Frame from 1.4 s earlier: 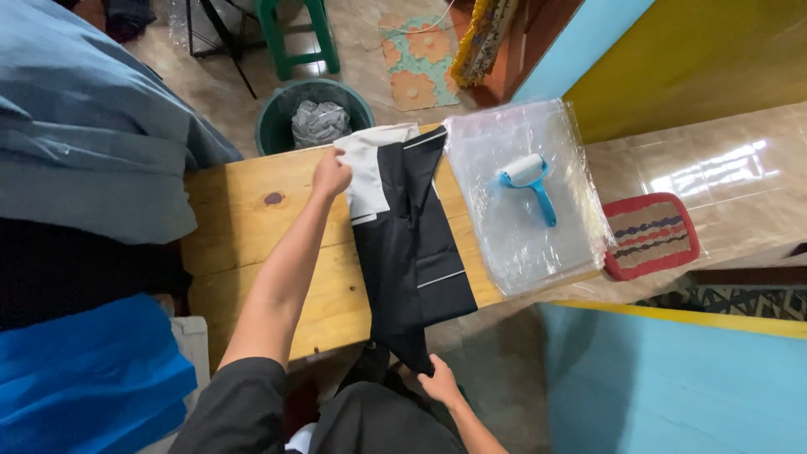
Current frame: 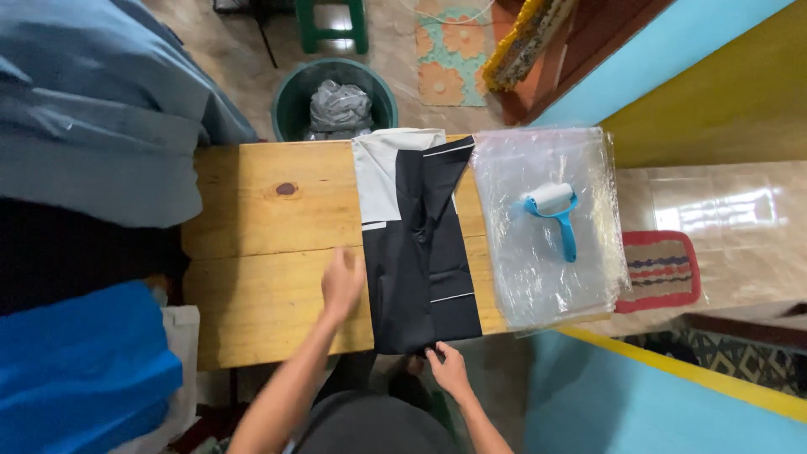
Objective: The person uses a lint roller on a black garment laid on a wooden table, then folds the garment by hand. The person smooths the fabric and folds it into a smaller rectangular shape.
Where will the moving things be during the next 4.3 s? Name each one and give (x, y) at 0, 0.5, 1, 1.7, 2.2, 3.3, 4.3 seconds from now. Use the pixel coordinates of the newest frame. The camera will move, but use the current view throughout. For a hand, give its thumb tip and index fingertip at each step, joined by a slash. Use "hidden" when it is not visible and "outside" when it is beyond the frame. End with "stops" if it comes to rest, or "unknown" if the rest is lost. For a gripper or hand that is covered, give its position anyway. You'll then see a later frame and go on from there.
black and white shirt: (417, 242) (414, 255) (418, 280) (414, 258) (419, 272) (409, 256) (410, 250)
left hand: (356, 258)/(353, 253) (383, 368)/(369, 356) (394, 371)/(396, 369) (375, 363)/(359, 357) (387, 381)/(378, 398) (350, 200)/(371, 180) (343, 173)/(351, 170)
right hand: (428, 347)/(443, 359) (413, 364)/(419, 365) (417, 366)/(406, 360) (437, 356)/(438, 350) (431, 360)/(438, 326) (402, 210)/(413, 199) (432, 202)/(438, 191)

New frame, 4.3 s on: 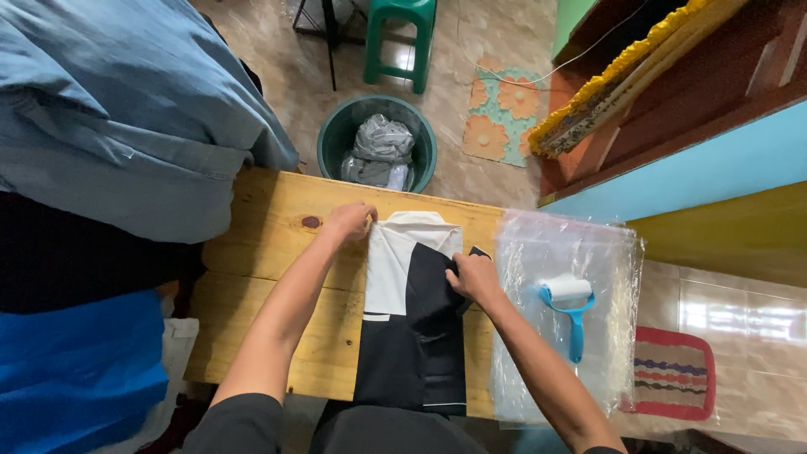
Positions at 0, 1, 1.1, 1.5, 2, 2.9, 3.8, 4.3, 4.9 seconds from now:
black and white shirt: (414, 315) (409, 305) (408, 298) (403, 291) (402, 299) (411, 302) (399, 310) (403, 307) (408, 303)
left hand: (368, 224)/(376, 222) (374, 223)/(370, 216) (375, 217)/(370, 209) (374, 198)/(375, 194) (396, 244)/(384, 215) (414, 248)/(402, 216) (360, 268)/(372, 267) (364, 324)/(366, 318) (370, 318)/(359, 318)
right hand: (447, 273)/(455, 263) (402, 239)/(420, 244) (404, 232)/(420, 239) (408, 234)/(420, 227) (435, 254)/(448, 243) (469, 278)/(475, 271) (386, 315)/(375, 302) (368, 353)/(364, 345) (438, 311)/(441, 314)

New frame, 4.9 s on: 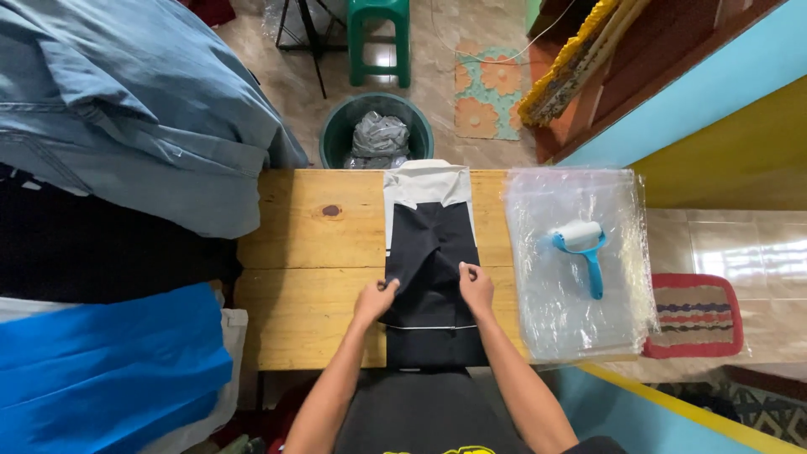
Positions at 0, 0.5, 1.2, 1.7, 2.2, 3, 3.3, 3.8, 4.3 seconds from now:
left hand: (399, 280)/(389, 284) (412, 180)/(398, 186) (403, 182)/(393, 195) (406, 218)/(396, 228) (406, 253)/(397, 252) (396, 310)/(392, 305) (391, 309)/(389, 307) (391, 315)/(390, 313) (390, 308)/(385, 307)
right hand: (461, 264)/(463, 268) (455, 271)/(453, 278) (453, 275)/(457, 277) (456, 303)/(454, 302) (451, 307)/(456, 307) (453, 333)/(459, 331) (451, 335)/(452, 342) (456, 336)/(456, 348) (459, 337)/(467, 352)

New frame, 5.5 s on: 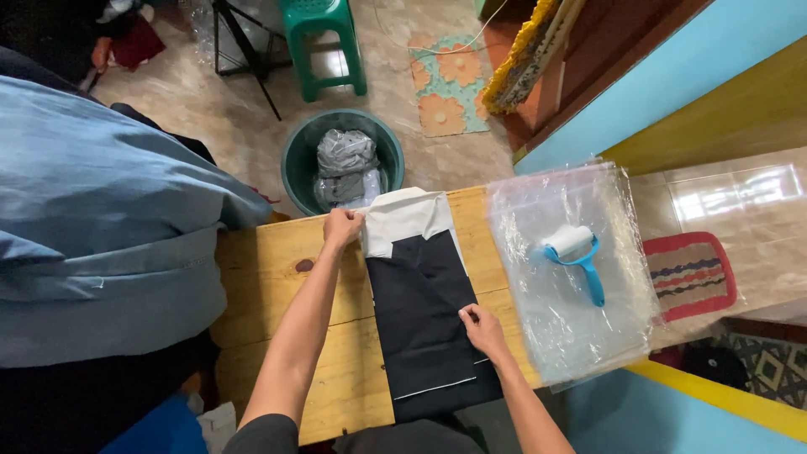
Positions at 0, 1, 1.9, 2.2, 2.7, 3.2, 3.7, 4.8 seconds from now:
left hand: (361, 218)/(362, 222) (359, 226)/(357, 232) (380, 217)/(356, 198) (402, 303)/(375, 277) (428, 411)/(408, 383) (388, 361)/(370, 351) (387, 360)/(382, 366) (426, 275)/(417, 248)
right hand: (460, 313)/(459, 315) (417, 332)/(430, 302) (413, 343)/(429, 309) (403, 320)/(418, 287) (440, 386)/(444, 355) (467, 365)/(474, 343) (460, 340)/(465, 339) (438, 359)/(450, 324)

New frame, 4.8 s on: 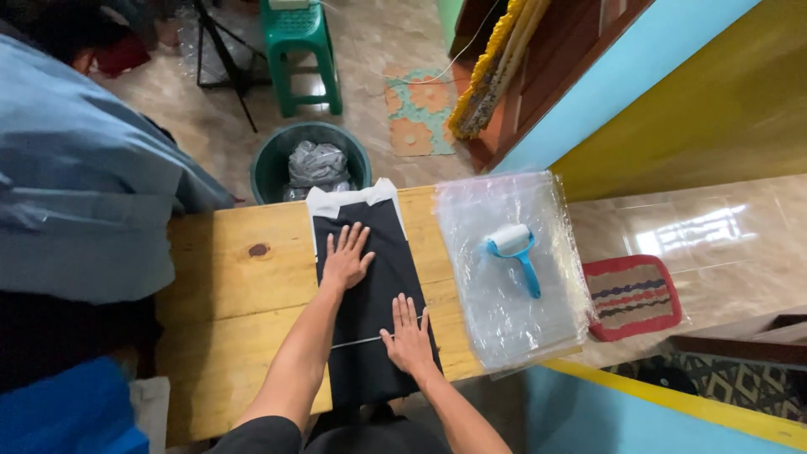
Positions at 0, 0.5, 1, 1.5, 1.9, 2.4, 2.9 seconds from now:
blue lint roller: (516, 252) (516, 252) (516, 252) (516, 252) (515, 251) (401, 291) (357, 304)
left hand: (373, 254)/(367, 229) (361, 225)/(344, 199) (384, 304)/(364, 278) (385, 329)/(364, 301) (386, 338)/(365, 308) (411, 312)/(409, 311) (365, 313)/(375, 313)
right hand: (380, 332)/(393, 299) (382, 344)/(397, 311) (406, 348)/(418, 321) (514, 274)/(538, 257) (517, 270)/(528, 265) (415, 323)/(418, 310) (386, 338)/(385, 306)

